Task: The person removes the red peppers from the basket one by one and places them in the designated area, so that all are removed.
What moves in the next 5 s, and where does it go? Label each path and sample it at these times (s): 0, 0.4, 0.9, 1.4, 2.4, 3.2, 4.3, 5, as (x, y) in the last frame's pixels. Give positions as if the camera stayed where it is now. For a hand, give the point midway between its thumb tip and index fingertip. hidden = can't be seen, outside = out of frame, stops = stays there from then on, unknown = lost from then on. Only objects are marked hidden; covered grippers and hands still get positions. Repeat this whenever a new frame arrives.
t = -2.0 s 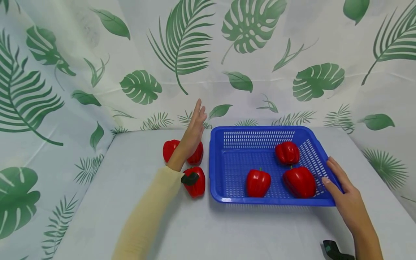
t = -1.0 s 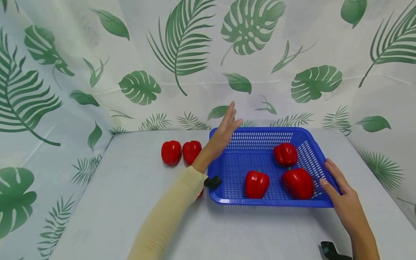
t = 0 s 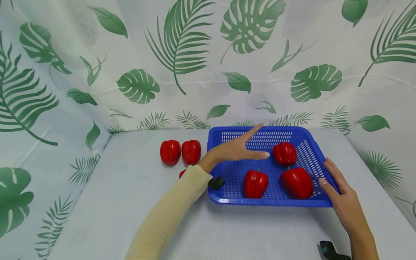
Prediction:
red bell pepper: (255, 184) (255, 184) (257, 185) (257, 185) (265, 176) (258, 163) (236, 157) (220, 156)
left hand: (272, 139) (275, 166) (272, 177) (269, 180) (275, 167) (266, 153) (243, 147) (226, 145)

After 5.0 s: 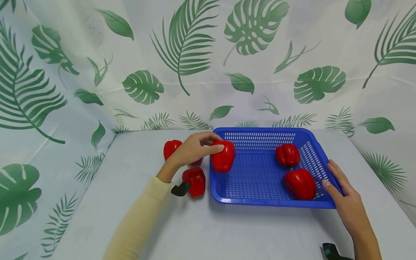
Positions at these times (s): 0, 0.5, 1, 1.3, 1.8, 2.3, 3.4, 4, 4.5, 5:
red bell pepper: (222, 156) (211, 157) (199, 157) (193, 158) (185, 161) (173, 163) (172, 179) stops
left hand: (229, 145) (219, 146) (208, 146) (202, 147) (192, 150) (179, 153) (177, 170) (178, 169) (173, 161) (176, 144)

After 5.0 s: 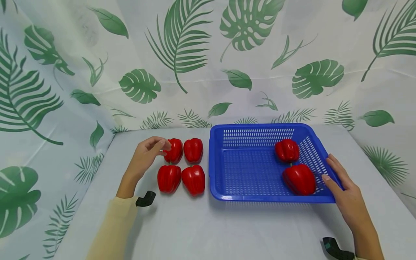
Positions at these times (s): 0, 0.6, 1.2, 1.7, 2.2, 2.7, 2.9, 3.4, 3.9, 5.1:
left hand: (174, 143) (197, 133) (221, 123) (235, 120) (250, 120) (263, 121) (267, 121) (274, 124) (280, 129) (292, 133)

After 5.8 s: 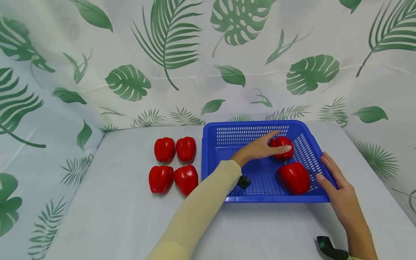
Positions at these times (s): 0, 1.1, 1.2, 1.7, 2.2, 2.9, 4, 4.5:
red bell pepper: (281, 149) (282, 148) (283, 148) (283, 148) (283, 149) (281, 151) (275, 143) (268, 142)
left hand: (290, 139) (291, 146) (291, 146) (290, 147) (291, 148) (290, 148) (283, 140) (276, 138)

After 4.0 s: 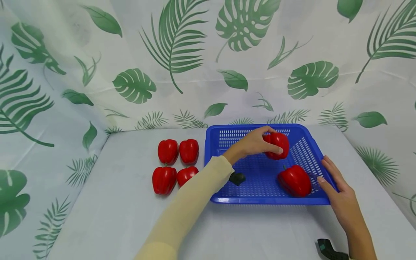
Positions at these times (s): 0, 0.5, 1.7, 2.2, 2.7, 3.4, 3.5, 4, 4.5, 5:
red bell pepper: (276, 145) (269, 144) (249, 134) (234, 129) (218, 129) (187, 125) (182, 124) (163, 127) (150, 133) (141, 143)
left hand: (285, 142) (277, 140) (255, 129) (240, 124) (225, 124) (195, 121) (191, 121) (173, 124) (158, 128) (149, 140)

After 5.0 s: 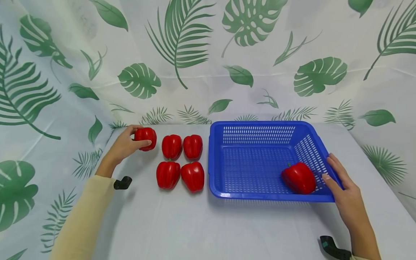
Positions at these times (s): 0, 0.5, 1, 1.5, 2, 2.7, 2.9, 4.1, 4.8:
red bell pepper: (146, 139) (148, 145) (152, 146) stops
left hand: (153, 135) (157, 141) (160, 142) (161, 140) (156, 122) (177, 111) (186, 109) (231, 108) (251, 103)

